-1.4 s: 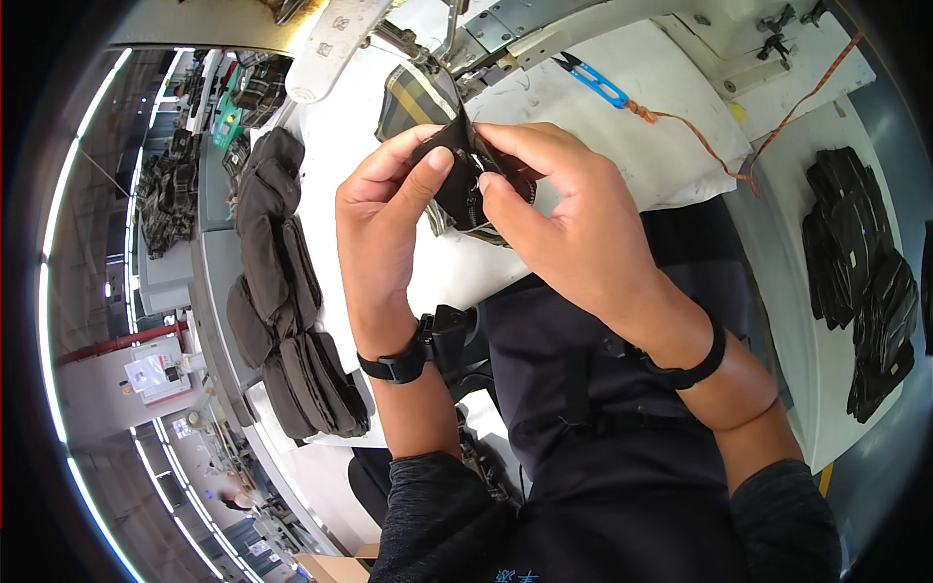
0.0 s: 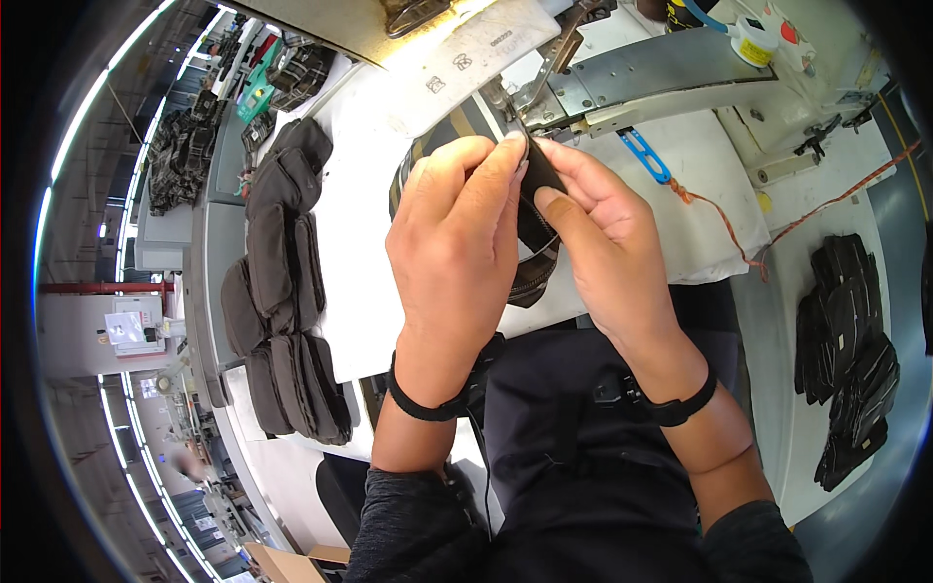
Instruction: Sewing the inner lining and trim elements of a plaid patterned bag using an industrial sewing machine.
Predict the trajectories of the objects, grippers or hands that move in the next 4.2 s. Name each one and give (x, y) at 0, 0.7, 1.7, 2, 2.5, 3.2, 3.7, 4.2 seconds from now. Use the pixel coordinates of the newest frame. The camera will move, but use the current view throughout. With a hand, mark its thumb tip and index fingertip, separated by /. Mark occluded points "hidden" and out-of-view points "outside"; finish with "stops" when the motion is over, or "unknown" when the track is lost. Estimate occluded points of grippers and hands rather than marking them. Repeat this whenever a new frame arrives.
plaid bag panel with black zipper gusset: (488, 175) (494, 180) (491, 222) (498, 221) (442, 172) (481, 196) (473, 202) (463, 166)
left hand: (512, 175)/(514, 144) (459, 161)/(452, 143) (487, 154)/(502, 133) (505, 154)/(509, 135) (528, 167)/(519, 145) (555, 283)/(555, 249) (562, 277)/(560, 242) (543, 209)/(534, 175)
right hand: (539, 198)/(525, 144) (548, 227)/(534, 184) (525, 163)/(516, 144) (524, 164)/(518, 160) (535, 181)/(525, 156) (576, 279)/(562, 231) (577, 270)/(556, 227) (548, 206)/(527, 166)

